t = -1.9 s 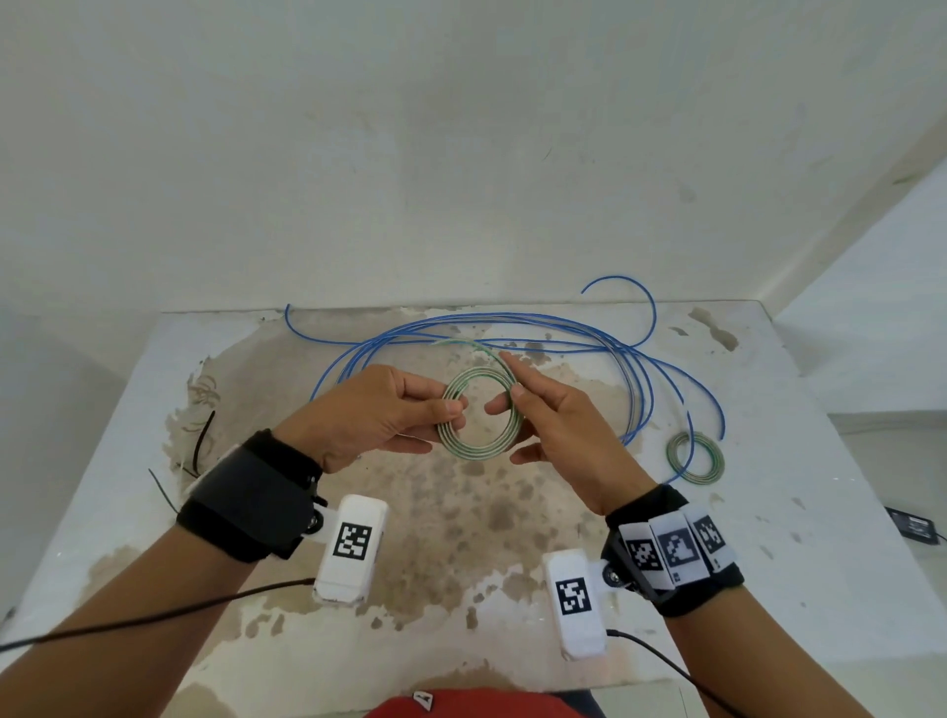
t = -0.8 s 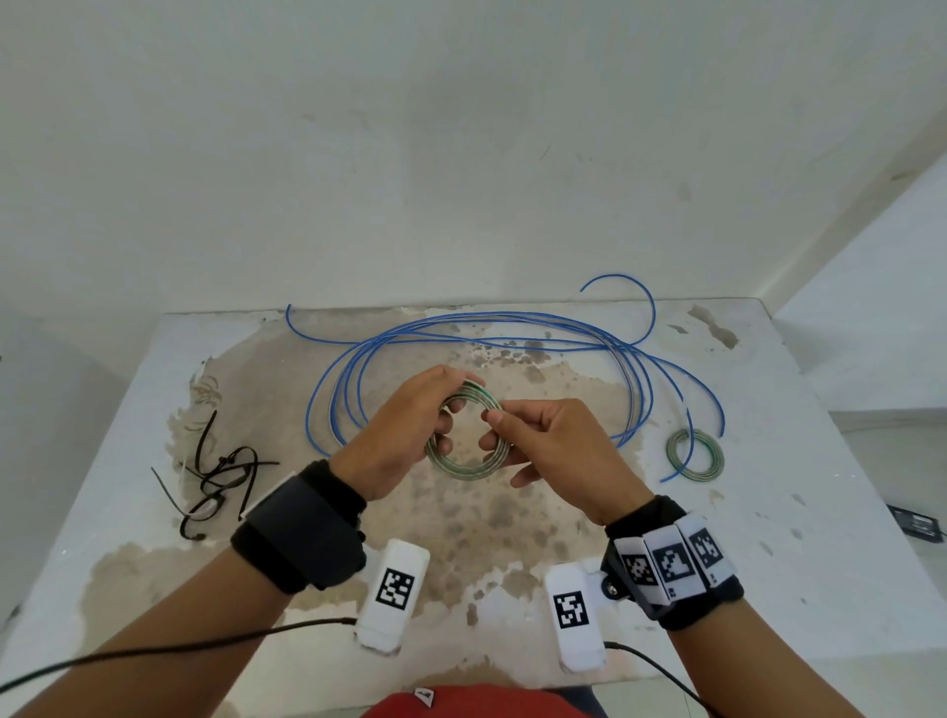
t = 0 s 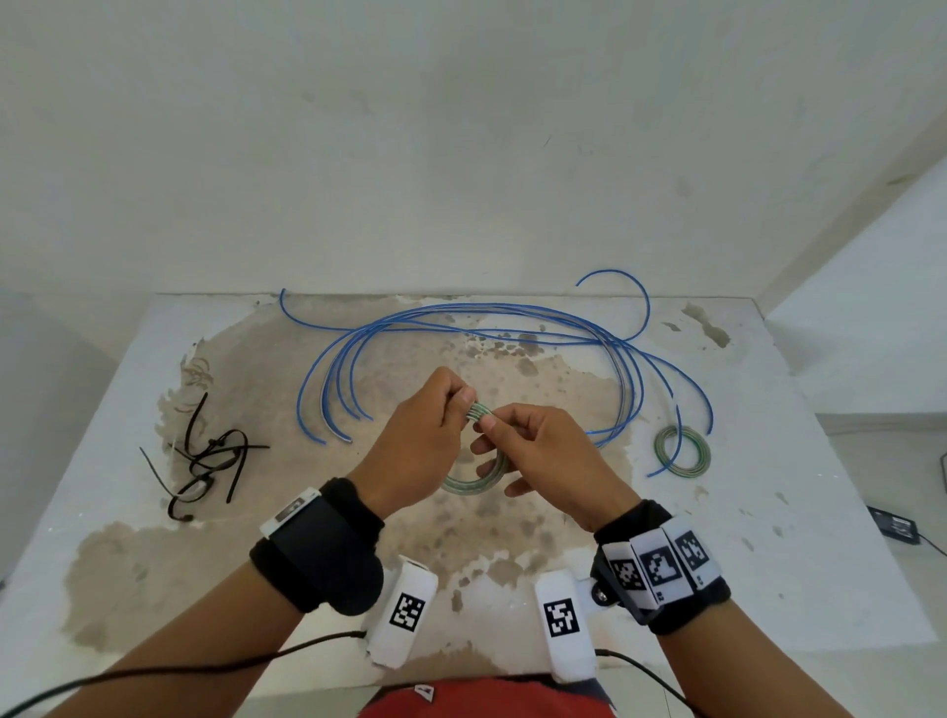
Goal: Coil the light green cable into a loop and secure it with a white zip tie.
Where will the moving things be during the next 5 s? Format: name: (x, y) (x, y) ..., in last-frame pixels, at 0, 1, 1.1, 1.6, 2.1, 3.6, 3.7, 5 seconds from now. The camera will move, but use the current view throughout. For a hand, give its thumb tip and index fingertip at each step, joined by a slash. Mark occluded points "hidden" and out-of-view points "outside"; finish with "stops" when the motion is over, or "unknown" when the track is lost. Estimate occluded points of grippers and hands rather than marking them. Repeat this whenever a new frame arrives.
light green coiled cable: (473, 452) (555, 461) (543, 456) (419, 446) (204, 470) (197, 451) (214, 449) (536, 433)
white zip tie: hidden hidden hidden hidden hidden (280, 422) (288, 412) (533, 404)
left hand: (469, 390)/(465, 412) (553, 401)/(544, 421) (536, 398)/(536, 418) (411, 399)/(410, 410) (183, 430)/(180, 441) (177, 415)/(174, 427) (202, 412)/(196, 426) (523, 383)/(535, 393)
right hand: (481, 417)/(473, 433) (569, 423)/(560, 446) (557, 418)/(548, 441) (427, 405)/(424, 428) (247, 434)/(238, 463) (293, 432)/(292, 438) (314, 425)/(305, 426) (544, 405)/(534, 399)

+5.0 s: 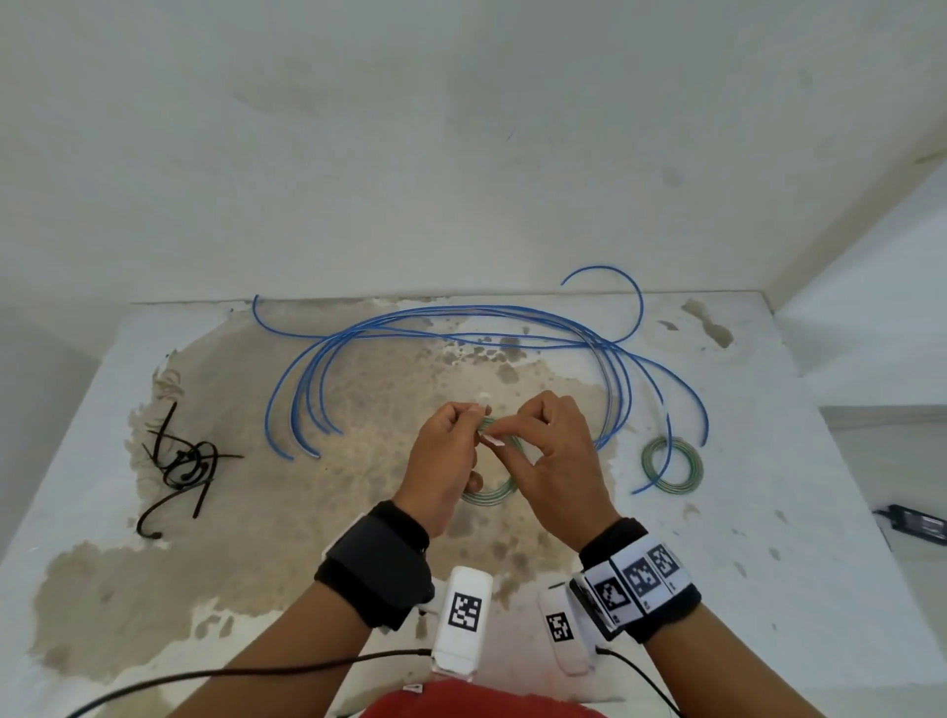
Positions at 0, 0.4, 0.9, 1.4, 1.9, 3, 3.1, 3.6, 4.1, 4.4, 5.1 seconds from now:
light green coiled cable: (488, 463) (506, 457) (528, 455) (520, 454) (514, 457) (501, 476) (500, 474) (501, 470) (505, 466) (481, 479) (418, 469)
white zip tie: (484, 434) (501, 417) (527, 414) (521, 410) (522, 423) (501, 420) (503, 416) (504, 404) (504, 389) (478, 401) (412, 391)
left hand: (478, 407)/(492, 417) (493, 398)/(507, 409) (513, 391)/(522, 413) (509, 392)/(516, 407) (505, 402)/(516, 404) (489, 410)/(500, 422) (485, 410)/(497, 420) (494, 409)/(499, 429) (488, 405)/(489, 438) (468, 416)/(466, 452) (398, 410)/(404, 437)
right hand: (495, 435)/(486, 428) (512, 431)/(500, 417) (537, 405)/(528, 432) (529, 413)/(524, 435) (531, 416)/(528, 431) (499, 387)/(498, 391) (503, 381)/(503, 388) (509, 362)/(510, 369) (510, 343)/(503, 351) (486, 359)/(475, 386) (419, 434)/(421, 444)

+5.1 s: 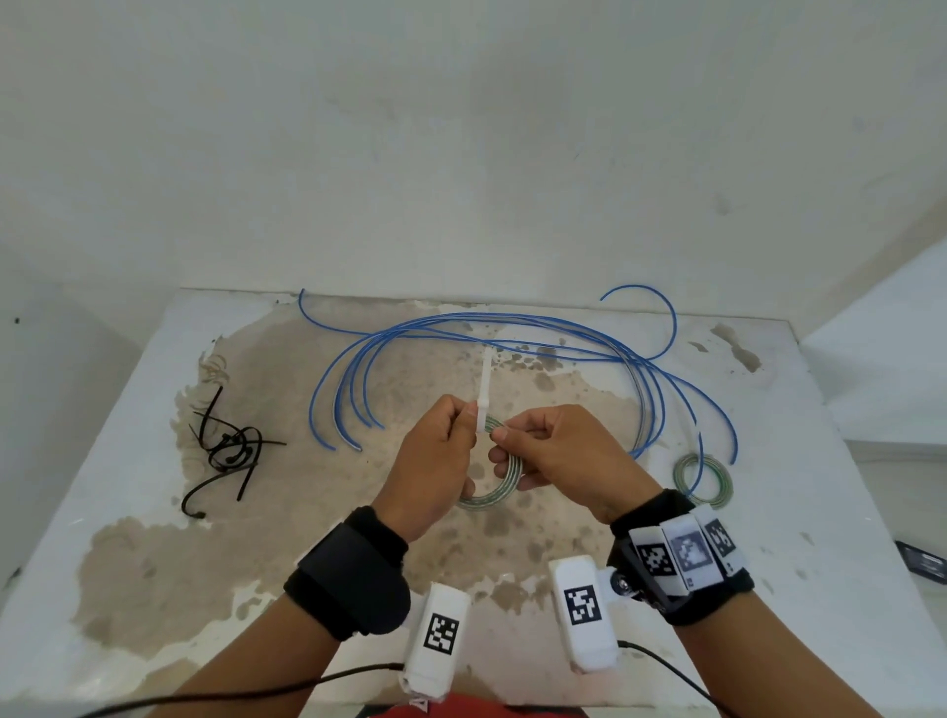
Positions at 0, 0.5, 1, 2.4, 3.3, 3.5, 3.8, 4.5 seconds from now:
light green coiled cable: (488, 462) (450, 450) (458, 451) (457, 463) (443, 443) (438, 441) (432, 442) (438, 446)
white zip tie: (485, 388) (459, 377) (468, 376) (473, 369) (440, 363) (435, 367) (435, 359) (441, 375)
left hand: (471, 405)/(474, 431) (443, 389)/(445, 415) (456, 390)/(452, 419) (460, 396)/(474, 423) (434, 384)/(449, 400) (426, 382)/(432, 403) (427, 380)/(435, 397) (430, 389)/(426, 408)
right hand: (493, 428)/(491, 439) (467, 433)/(463, 443) (469, 370)/(462, 387) (474, 355)/(473, 376) (461, 396)/(453, 397) (456, 394)/(448, 398) (453, 390)/(446, 397) (467, 394)/(455, 398)

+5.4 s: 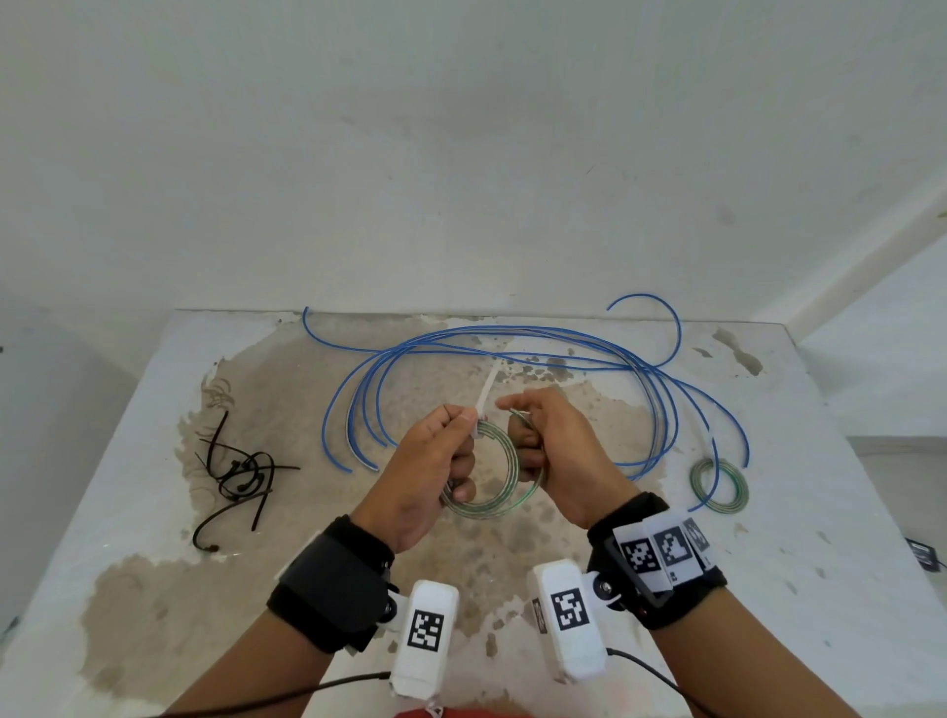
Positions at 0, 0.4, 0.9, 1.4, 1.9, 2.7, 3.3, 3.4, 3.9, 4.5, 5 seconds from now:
light green coiled cable: (484, 468) (483, 468) (480, 475) (483, 475) (472, 466) (473, 458) (484, 474) (481, 473) (480, 467) (481, 463) (466, 461)
white zip tie: (485, 392) (483, 396) (485, 397) (493, 404) (475, 398) (467, 407) (494, 395) (494, 394) (499, 384) (501, 367) (492, 364)
left hand: (472, 413)/(472, 434) (471, 413)/(469, 434) (474, 417)/(479, 435) (479, 417)/(482, 435) (460, 408)/(465, 430) (451, 406)/(464, 423) (477, 413)/(481, 435) (472, 410)/(477, 432) (477, 408)/(477, 428) (487, 395)/(497, 420) (480, 409)/(480, 426)
right hand: (514, 400)/(514, 419) (495, 413)/(491, 424) (487, 418)/(488, 424) (494, 422)/(488, 428) (498, 424)/(488, 426) (495, 431)/(484, 439) (482, 400)/(476, 412) (482, 400)/(479, 411) (486, 389)/(489, 402) (487, 381)/(487, 398) (484, 365)/(483, 392)

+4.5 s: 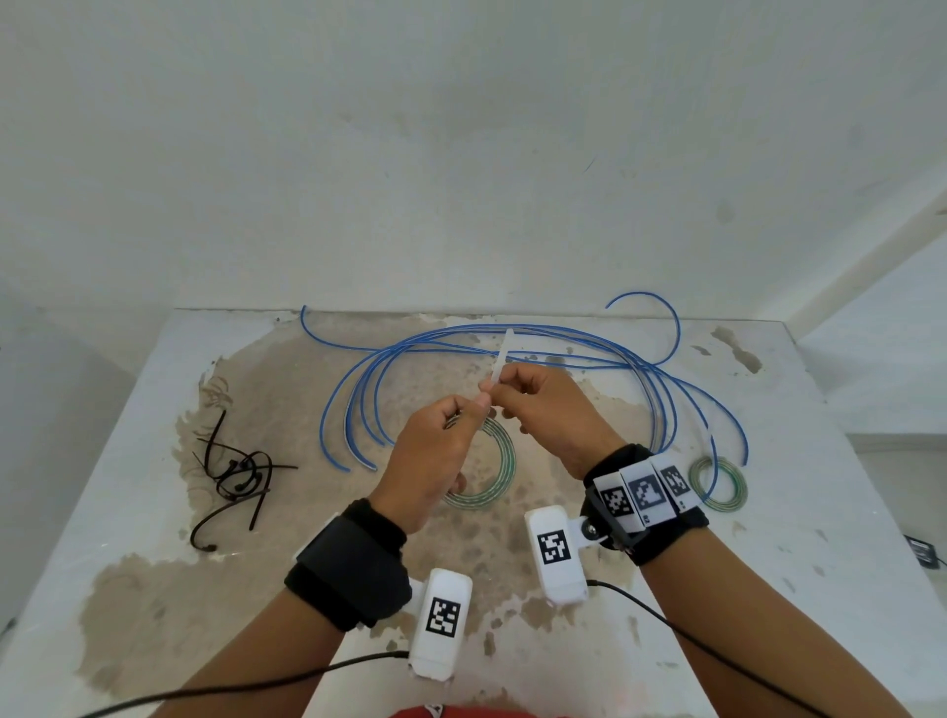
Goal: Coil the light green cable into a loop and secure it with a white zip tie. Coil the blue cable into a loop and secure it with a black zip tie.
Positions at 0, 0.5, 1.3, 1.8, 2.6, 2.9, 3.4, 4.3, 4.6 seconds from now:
light green coiled cable: (478, 462) (463, 460) (469, 435) (473, 417) (685, 507) (751, 505) (723, 501) (738, 504) (769, 507)
white zip tie: (499, 366) (489, 363) (474, 364) (468, 362) (662, 478) (757, 478) (724, 465) (732, 466) (777, 476)
left hand: (484, 394)/(494, 419) (477, 408)/(477, 425) (465, 380)/(479, 390) (452, 397)/(464, 396) (637, 477)/(641, 488) (671, 547)/(665, 550) (693, 530)/(681, 515) (643, 497)/(642, 506) (640, 500)/(638, 504)
right hand: (484, 380)/(484, 397) (481, 364)/(480, 392) (492, 406)/(481, 422) (516, 420)/(488, 426) (710, 512)/(690, 507) (757, 517)/(750, 517) (724, 528)/(724, 507) (742, 544)/(750, 540) (754, 530)/(764, 532)

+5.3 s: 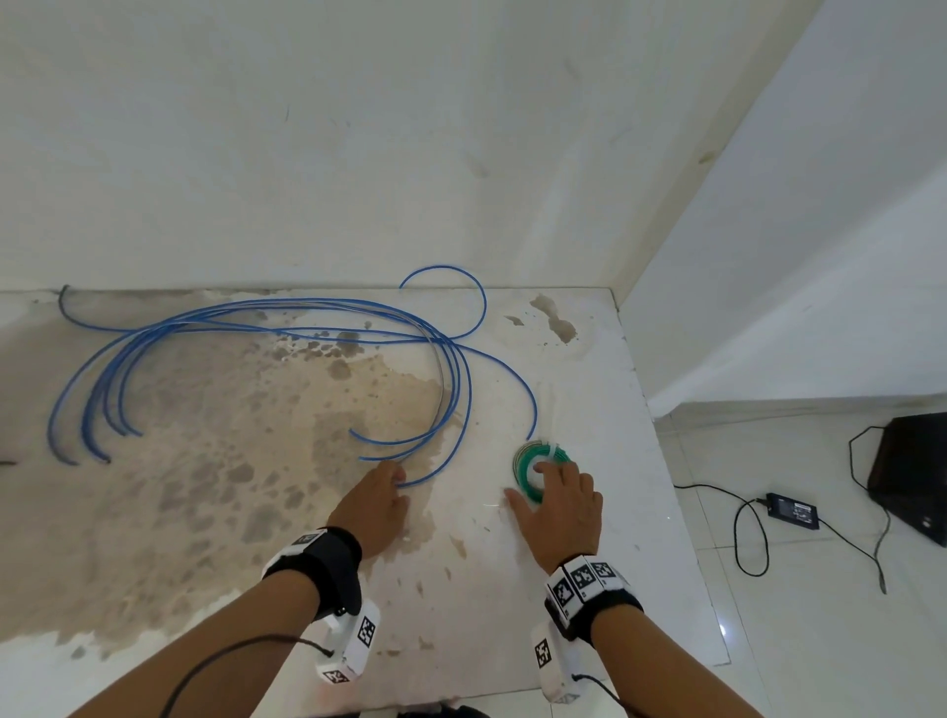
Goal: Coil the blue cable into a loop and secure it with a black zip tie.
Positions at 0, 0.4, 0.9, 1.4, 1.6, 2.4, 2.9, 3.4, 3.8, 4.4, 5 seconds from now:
blue cable: (278, 305) (278, 305) (273, 302) (293, 302) (266, 290) (262, 296) (257, 194) (301, 122) (345, 60) (306, 248) (225, 254)
left hand: (404, 491)/(405, 480) (398, 474)/(403, 470) (350, 418)/(357, 418) (273, 417)/(285, 420) (257, 359)/(270, 364) (277, 350)/(285, 343) (218, 386)/(230, 395) (216, 350)/(185, 338) (221, 364)/(207, 351) (93, 382)/(90, 434) (17, 366)/(9, 450)
right hand: (512, 485)/(531, 476) (445, 419)/(459, 421) (430, 399)/(433, 402) (409, 389)/(416, 409) (344, 351)/(347, 357) (311, 267)/(277, 298) (285, 192)/(264, 170) (314, 129)/(294, 95) (358, 164)/(334, 145) (318, 346)/(338, 373) (152, 393)/(176, 350)

